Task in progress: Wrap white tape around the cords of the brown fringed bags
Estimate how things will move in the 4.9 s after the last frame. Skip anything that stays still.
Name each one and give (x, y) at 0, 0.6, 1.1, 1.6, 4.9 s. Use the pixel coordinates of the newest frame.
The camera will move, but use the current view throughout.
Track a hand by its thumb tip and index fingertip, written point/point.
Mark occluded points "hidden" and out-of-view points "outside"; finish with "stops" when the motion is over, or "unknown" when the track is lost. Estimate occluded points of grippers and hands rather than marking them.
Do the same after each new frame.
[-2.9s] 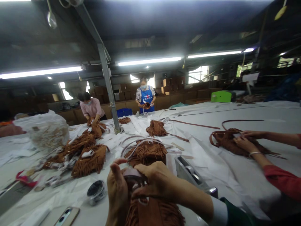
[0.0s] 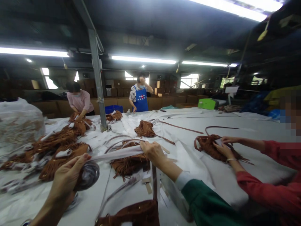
brown fringed bag: (132, 215) outside (136, 214) (133, 212) (133, 212)
coiled white-wrapped strap: (87, 175) (64, 181) (66, 182) (112, 182) hidden
left hand: (88, 156)/(88, 155) (63, 163)/(65, 162) (68, 159)/(69, 159) (115, 169)/(114, 173) unknown
right hand: (144, 147)/(142, 148) (142, 189)/(142, 179) (142, 166)/(143, 169) (116, 190)/(112, 170) unknown

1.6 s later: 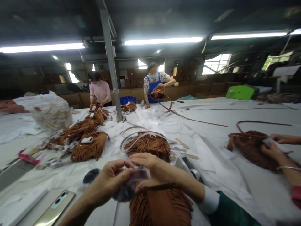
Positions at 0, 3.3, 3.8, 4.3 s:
coiled white-wrapped strap: (132, 182) hidden hidden (101, 203)

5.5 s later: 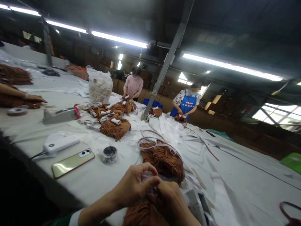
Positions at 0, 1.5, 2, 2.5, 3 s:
coiled white-wrapped strap: (150, 183) (155, 188) (158, 184) (160, 180) (165, 181)
left hand: (159, 179)/(154, 179) (165, 185)/(160, 170) (154, 155)/(154, 164) (160, 157)/(156, 165) (166, 162)/(165, 171)
right hand: (144, 189)/(148, 187) (150, 189)/(154, 190) (157, 189)/(157, 181) (162, 176)/(159, 178) (169, 177)/(165, 182)

